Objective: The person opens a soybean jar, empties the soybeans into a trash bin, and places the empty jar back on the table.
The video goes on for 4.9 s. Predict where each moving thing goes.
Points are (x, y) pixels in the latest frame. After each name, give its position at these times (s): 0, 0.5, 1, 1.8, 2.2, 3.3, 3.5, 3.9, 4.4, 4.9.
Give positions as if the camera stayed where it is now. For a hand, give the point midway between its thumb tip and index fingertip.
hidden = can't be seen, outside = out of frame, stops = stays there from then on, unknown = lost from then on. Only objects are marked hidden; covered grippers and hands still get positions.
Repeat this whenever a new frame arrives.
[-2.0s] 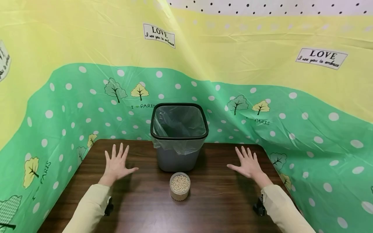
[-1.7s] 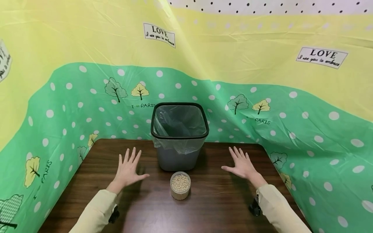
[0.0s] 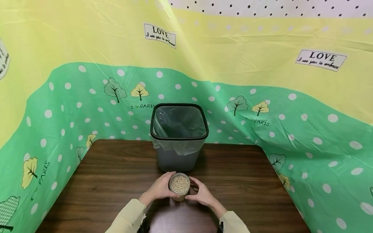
clear plastic jar: (180, 188) (179, 187) (180, 183) (183, 175) stops
round translucent jar lid: (180, 184) (179, 184) (179, 178) (178, 168) (180, 167) stops
left hand: (183, 185) (183, 186) (182, 180) (180, 170) (181, 167) (181, 168) (182, 169) stops
right hand: (192, 188) (186, 189) (188, 182) (187, 171) stops

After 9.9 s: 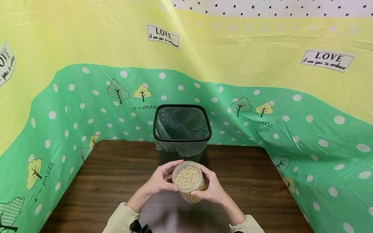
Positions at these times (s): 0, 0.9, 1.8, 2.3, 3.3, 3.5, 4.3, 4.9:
clear plastic jar: (189, 183) (191, 179) (201, 176) (201, 177) (204, 178) (206, 176) (213, 169) (218, 154)
round translucent jar lid: (187, 176) (186, 168) (150, 165) (140, 179) (143, 188) stops
left hand: (187, 175) (188, 168) (152, 166) (143, 179) (145, 192) (144, 192) (158, 137) unknown
right hand: (196, 178) (197, 176) (208, 174) (209, 175) (213, 175) (215, 174) (221, 166) (228, 148)

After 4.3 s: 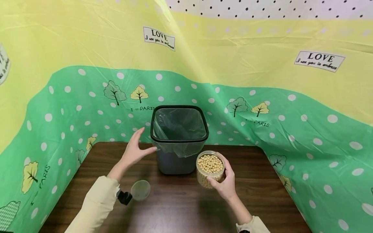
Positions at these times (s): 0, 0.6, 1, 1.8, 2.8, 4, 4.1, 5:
clear plastic jar: (210, 169) (215, 154) (219, 135) (214, 114) (208, 116) (209, 114) (209, 114) (204, 110)
right hand: (218, 166) (225, 148) (227, 129) (218, 114) (212, 117) (212, 115) (212, 115) (207, 113)

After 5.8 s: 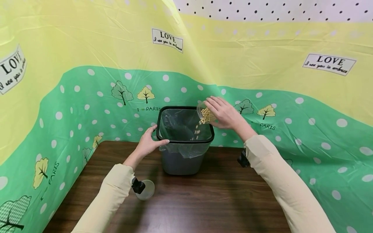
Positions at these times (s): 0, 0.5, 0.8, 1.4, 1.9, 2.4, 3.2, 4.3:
clear plastic jar: (210, 111) (211, 110) (211, 110) (210, 108) (209, 116) (209, 113) (207, 112) (236, 121)
right hand: (213, 113) (213, 113) (213, 113) (211, 112) (211, 118) (210, 116) (209, 117) (242, 121)

